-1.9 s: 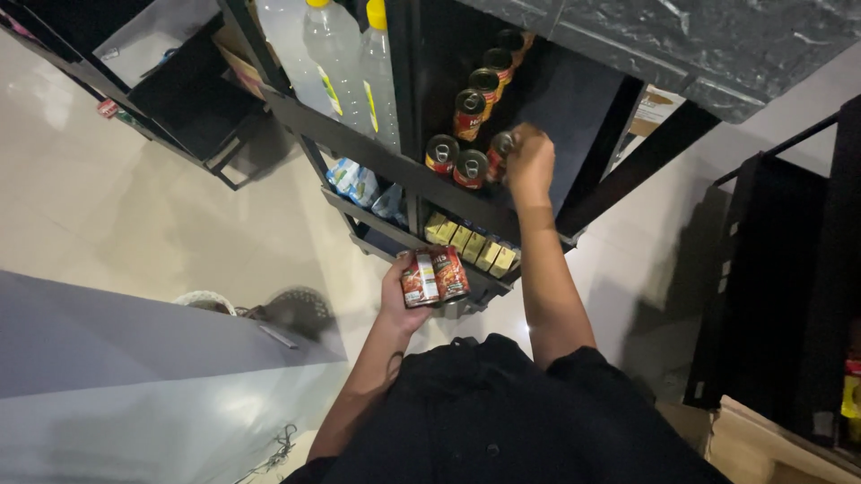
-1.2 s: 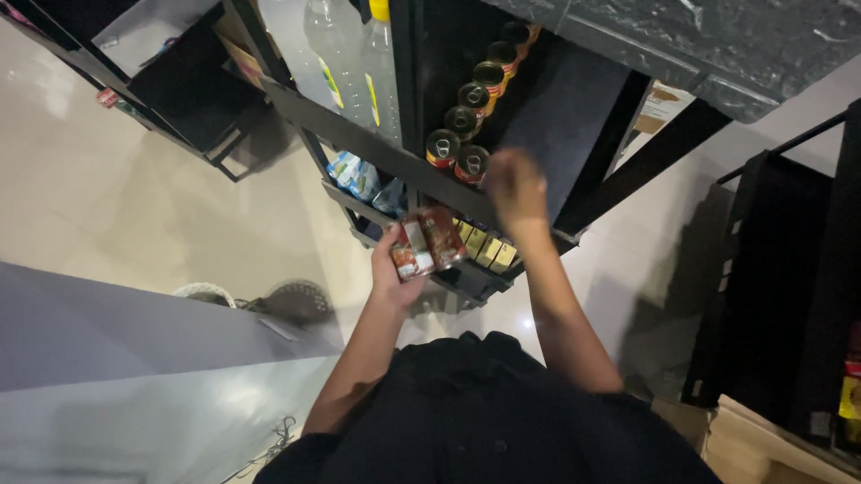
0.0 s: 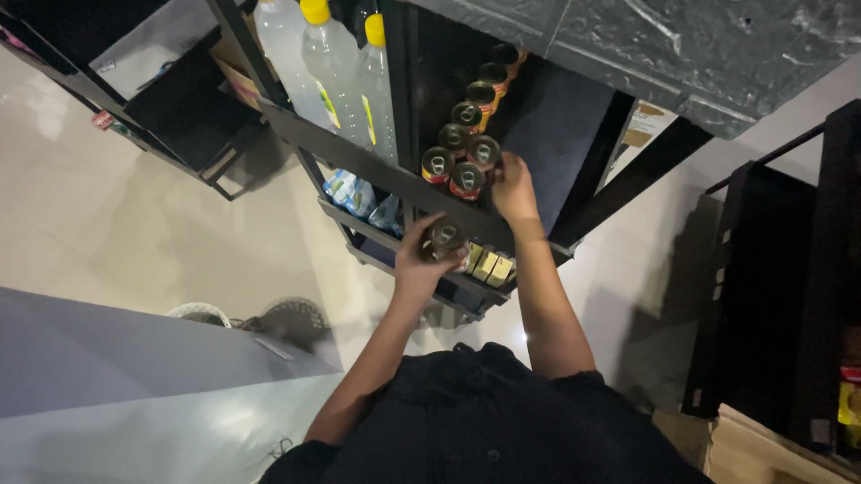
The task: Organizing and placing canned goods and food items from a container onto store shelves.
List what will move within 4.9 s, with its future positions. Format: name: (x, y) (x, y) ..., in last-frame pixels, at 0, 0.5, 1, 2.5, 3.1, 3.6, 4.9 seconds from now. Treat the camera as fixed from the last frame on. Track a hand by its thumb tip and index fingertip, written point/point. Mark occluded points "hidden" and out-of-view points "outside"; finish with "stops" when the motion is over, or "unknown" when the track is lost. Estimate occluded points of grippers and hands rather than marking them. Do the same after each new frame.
red Hunt's can: (443, 241) (498, 182) (497, 187) hidden hidden hidden hidden
left hand: (465, 252)/(444, 218) (514, 207)/(486, 158) (462, 238)/(452, 217) (615, 316)/(617, 303) (739, 288)/(749, 274) (725, 157)/(723, 147) (702, 73)/(688, 45)
right hand: (500, 173)/(498, 158) (496, 207)/(507, 170) (478, 195)/(508, 178) (632, 332)/(635, 313) (777, 325)/(777, 311) (766, 192)/(762, 185) (771, 63)/(767, 67)

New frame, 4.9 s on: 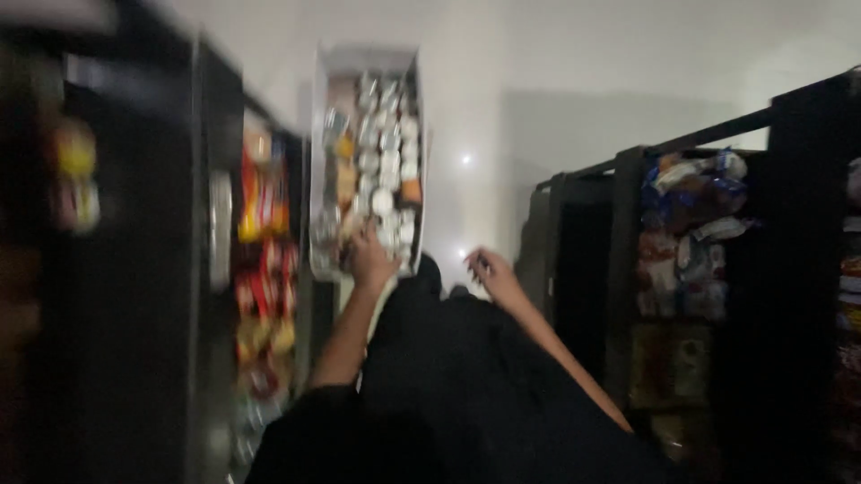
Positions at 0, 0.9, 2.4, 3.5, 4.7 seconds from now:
left hand: (402, 260)/(369, 219) (385, 219)/(369, 187) outside outside outside
right hand: (469, 262)/(467, 263) (408, 193)/(403, 166) (352, 444)/(319, 435) outside outside

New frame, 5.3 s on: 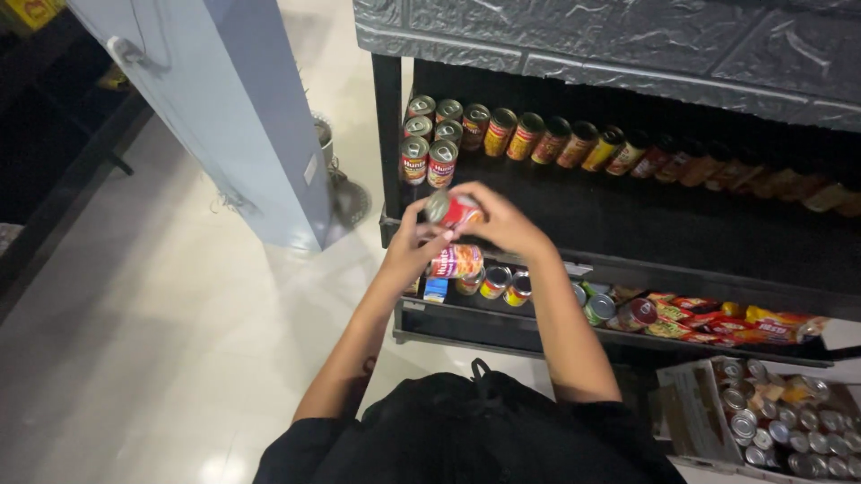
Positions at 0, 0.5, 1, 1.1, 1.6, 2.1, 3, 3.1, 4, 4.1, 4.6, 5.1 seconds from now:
bright red can with white panel: (455, 211) (488, 177) (475, 153) (473, 147) (473, 138) stops
Hunt's can with purple band: (455, 261) (443, 243) (449, 233) (450, 231) (459, 179) (466, 169) hidden hidden hidden hidden hidden hidden
left hand: (447, 237)/(434, 200) (436, 223)/(422, 201) (439, 213)/(426, 194) (444, 211)/(431, 193) (462, 191)/(442, 164) (455, 220)/(446, 221) (590, 324)/(601, 313) (611, 352)/(625, 341) (717, 420)/(732, 387) (718, 416)/(735, 389) (724, 407)/(746, 388) (746, 384)/(758, 357)
right hand: (459, 231)/(451, 196) (485, 186)/(497, 164) (469, 179)/(469, 169) (472, 177)/(471, 162) (457, 197)/(466, 171) (461, 185)/(478, 164) (577, 350)/(581, 337) (597, 379)/(598, 369) (765, 454)/(782, 451) (753, 445)/(779, 447) (732, 418)/(758, 410) (755, 430)/(775, 427)

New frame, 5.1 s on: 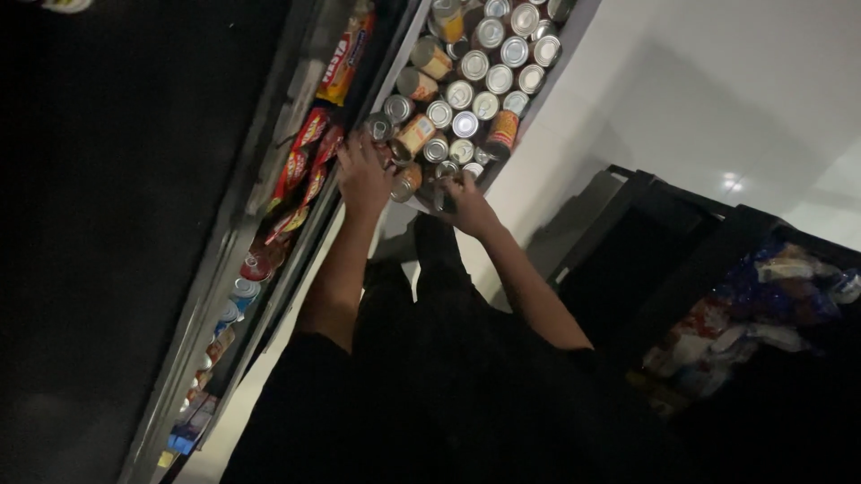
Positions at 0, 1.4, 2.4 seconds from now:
red can with barcode: (382, 153) (363, 292) outside
red and orange can: (447, 181) (457, 273) outside
left hand: (391, 169)/(364, 128) (328, 268)/(380, 245) outside
right hand: (435, 209)/(445, 177) (491, 256)/(457, 244) outside

